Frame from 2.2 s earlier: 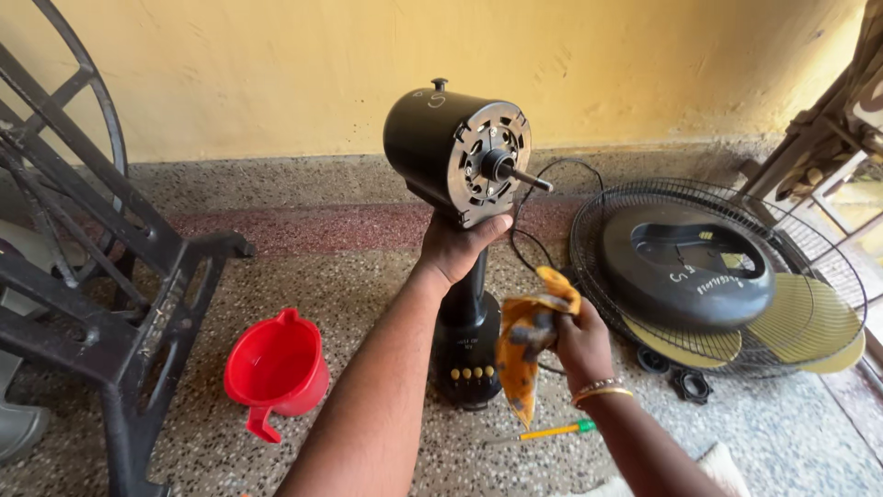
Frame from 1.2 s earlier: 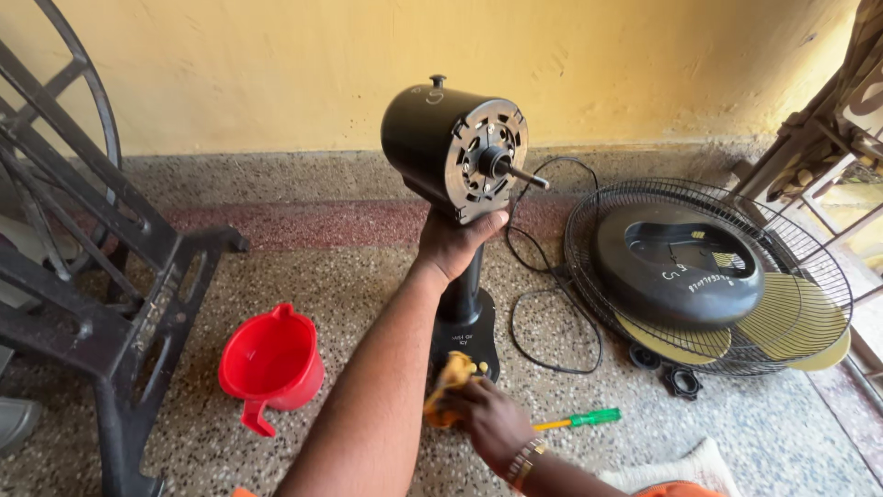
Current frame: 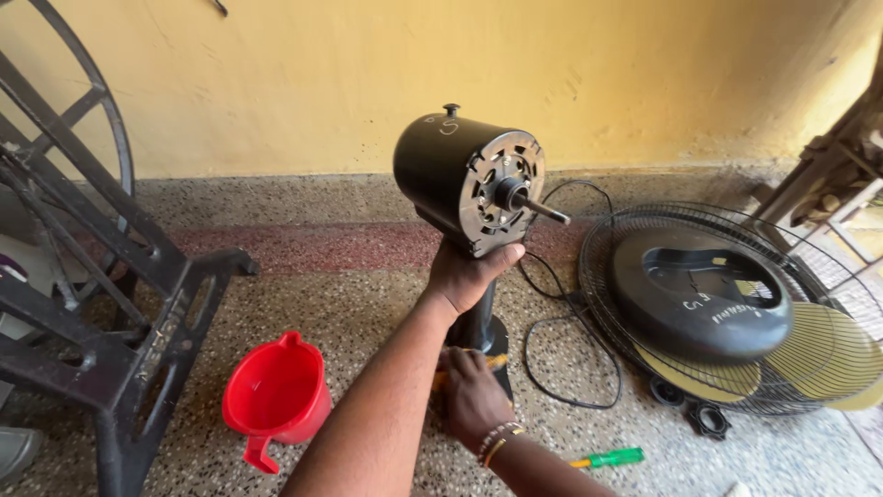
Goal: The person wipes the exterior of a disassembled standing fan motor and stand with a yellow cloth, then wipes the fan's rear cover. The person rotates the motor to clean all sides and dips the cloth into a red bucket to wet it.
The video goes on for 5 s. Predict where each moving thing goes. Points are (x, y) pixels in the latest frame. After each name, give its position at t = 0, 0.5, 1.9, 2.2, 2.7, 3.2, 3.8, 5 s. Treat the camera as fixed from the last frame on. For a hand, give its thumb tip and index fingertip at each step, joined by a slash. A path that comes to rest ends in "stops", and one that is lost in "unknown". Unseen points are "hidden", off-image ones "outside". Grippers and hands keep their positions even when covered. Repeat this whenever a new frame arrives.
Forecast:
yellow cloth: (462, 366) (473, 357) (483, 333) (491, 357) (547, 345) (470, 373) (454, 357) (553, 386)
left hand: (521, 251)/(511, 221) (520, 252)/(514, 227) (521, 252)/(510, 219) (522, 254)/(513, 223) (521, 251)/(510, 220) (520, 252)/(512, 221) (522, 252)/(512, 219) (515, 283)/(491, 222)
right hand: (440, 396)/(442, 373) (418, 350)/(418, 331) (466, 358)/(465, 349) (444, 369)/(432, 353) (582, 315)/(553, 313) (477, 412)/(465, 387) (457, 381)/(454, 373) (588, 378)/(570, 371)

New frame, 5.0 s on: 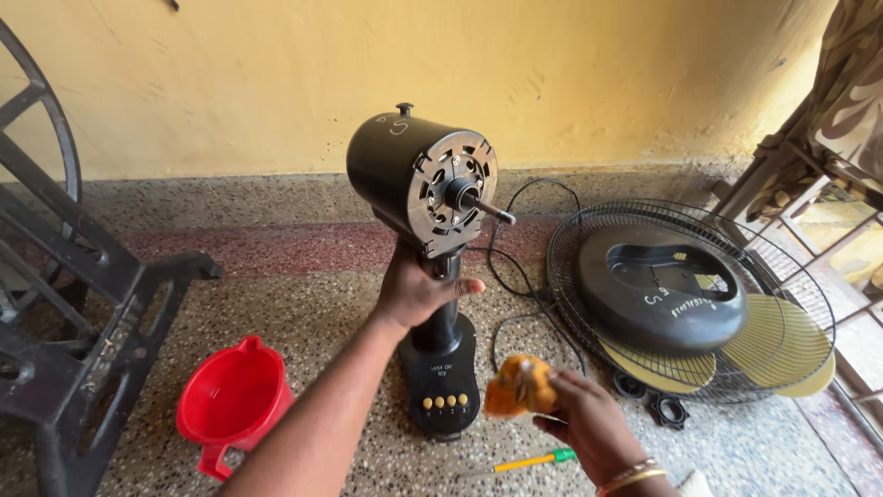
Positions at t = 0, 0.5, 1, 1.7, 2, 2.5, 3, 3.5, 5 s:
black fan motor on stand: (428, 232) (404, 209) (312, 151) (401, 178) (422, 182) (570, 172) (492, 198) (493, 225) (499, 229)
yellow cloth: (520, 387) (569, 351) (516, 339) (537, 344) (501, 376) (524, 407) (530, 364) (509, 370) (433, 428)
left hand: (472, 286)/(451, 223) (465, 271)/(450, 264) (399, 191)/(399, 194) (473, 278)/(471, 275) (496, 302)/(485, 288) (615, 350)/(570, 249) (538, 244)/(509, 241) (524, 270)/(503, 261) (538, 271)/(506, 240)
right hand: (554, 378)/(537, 371) (587, 354)/(567, 343) (545, 373)/(544, 349) (553, 339)/(543, 316) (468, 424)/(487, 344) (466, 442)/(476, 373) (464, 415)/(522, 317) (537, 364)/(510, 346) (467, 434)/(447, 428)

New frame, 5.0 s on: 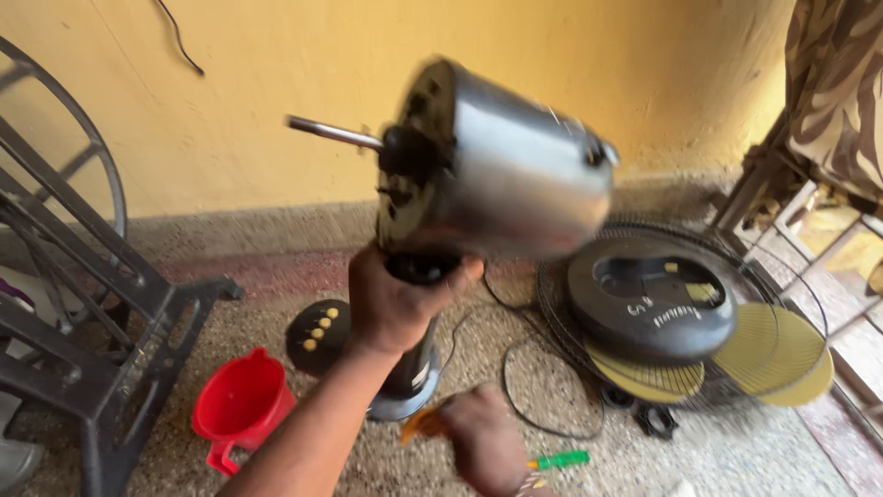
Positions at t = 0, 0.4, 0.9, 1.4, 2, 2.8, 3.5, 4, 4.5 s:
black fan motor on stand: (448, 242) (472, 297) (510, 331) (534, 332) (569, 394) (519, 310) (522, 320) (512, 323) (495, 295)
yellow cloth: (425, 424) (543, 344) (592, 255) (638, 293) (727, 437) (642, 288) (637, 290) (635, 296) (511, 352)
left hand: (477, 274)/(458, 251) (487, 328)/(460, 298) (521, 367)/(492, 338) (544, 371)/(514, 326) (552, 426)/(536, 370) (543, 354)/(513, 313) (545, 372)/(524, 334) (523, 371)/(508, 346) (500, 345)/(487, 326)
right hand: (455, 430)/(437, 424) (578, 320)/(562, 322) (597, 297)/(596, 257) (578, 366)/(629, 306) (661, 311)/(635, 331) (568, 335)/(595, 293) (665, 287)/(660, 264) (649, 285)/(656, 263) (553, 352)/(556, 327)

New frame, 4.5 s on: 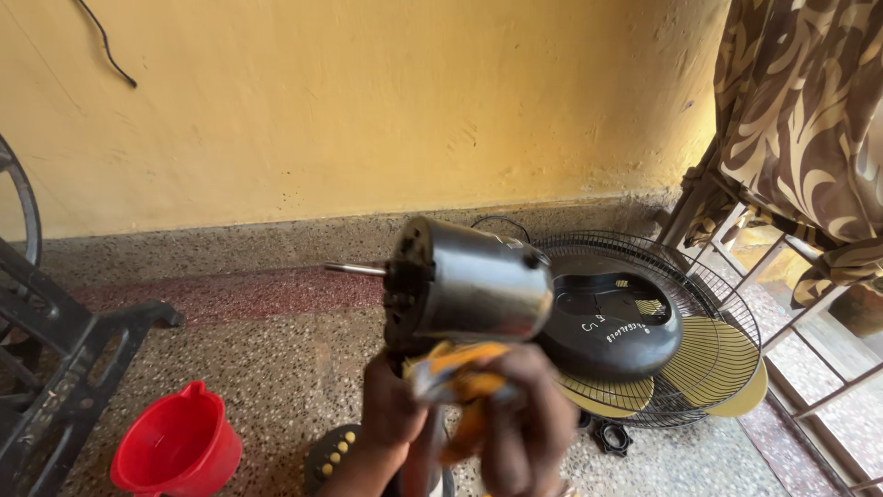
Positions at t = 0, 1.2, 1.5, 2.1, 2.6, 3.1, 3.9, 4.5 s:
black fan motor on stand: (448, 318) (412, 310) (415, 312) (412, 323) (416, 315) (397, 338) (410, 332) (408, 337)
yellow cloth: (462, 384) (509, 306) (482, 335) (494, 343) (499, 328) (401, 240) (459, 257) (498, 267)
left hand: (454, 370)/(442, 350) (420, 355)/(412, 318) (425, 353)/(412, 317) (366, 337)/(321, 307) (396, 230)/(373, 252) (334, 236)/(353, 247) (371, 229)/(368, 262) (371, 239)/(366, 274)
right hand: (505, 381)/(507, 355) (553, 286)/(527, 255) (519, 259)/(476, 256) (507, 289)/(497, 275) (507, 243)/(482, 239) (337, 272)/(327, 221) (478, 256)/(441, 268) (514, 290)/(500, 259)

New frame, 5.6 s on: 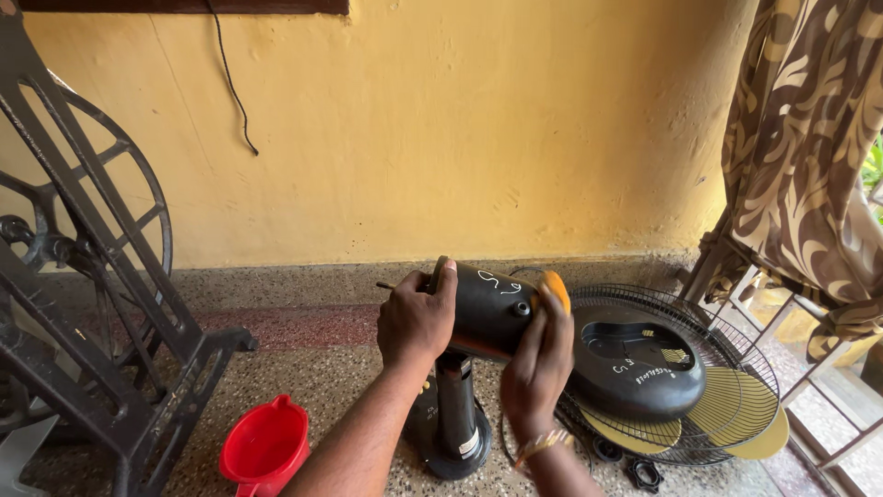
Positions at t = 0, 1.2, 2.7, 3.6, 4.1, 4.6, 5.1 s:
yellow cloth: (553, 294) (555, 286) (468, 358) (464, 357) (468, 396) (472, 435) (492, 425)
right hand: (543, 316)/(545, 290) (556, 307)/(546, 284) (459, 405)/(459, 370) (414, 392)/(430, 380) (435, 368)/(441, 362) (489, 414)/(493, 404) (519, 403)/(514, 401)

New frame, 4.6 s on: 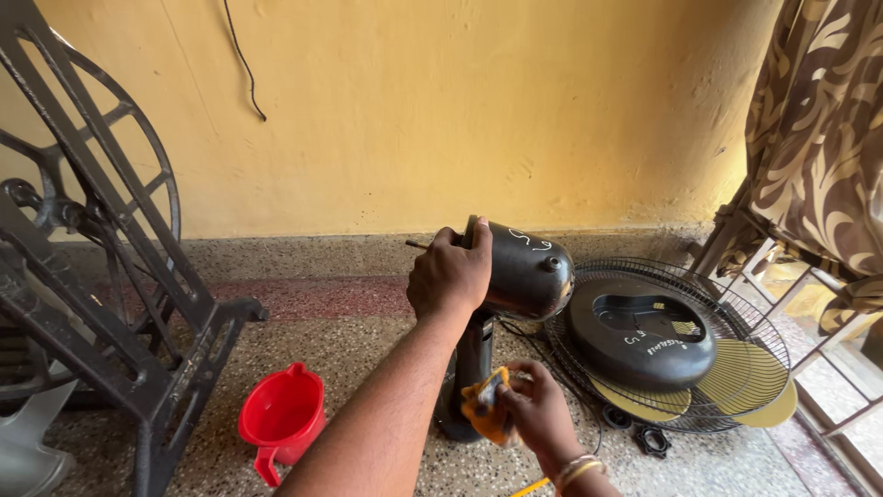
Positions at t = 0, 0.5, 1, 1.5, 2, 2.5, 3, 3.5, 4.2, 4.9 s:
black fan motor on stand: (499, 298) (499, 296) (500, 300) (498, 295) (497, 296) (499, 297) (495, 298) (496, 297) (486, 308) (470, 298)
yellow cloth: (488, 405) (508, 394) (502, 341) (487, 397) (503, 346) (492, 350) (496, 345) (499, 384) (549, 366) (581, 344)
left hand: (480, 223)/(461, 255) (481, 223)/(462, 254) (480, 223)/(458, 252) (481, 221)/(461, 251) (479, 222)/(464, 254) (483, 221)/(459, 248) (482, 220)/(461, 249) (484, 221)/(464, 250) (452, 259)/(403, 249) (492, 308)/(453, 301)
right hand: (505, 384)/(508, 375) (536, 373)/(529, 371) (492, 347)/(498, 340) (509, 375)/(511, 359) (481, 359)/(492, 347) (443, 358)/(493, 336) (450, 367)/(490, 345) (458, 413)/(485, 392) (578, 350)/(557, 331) (599, 360)/(592, 315)

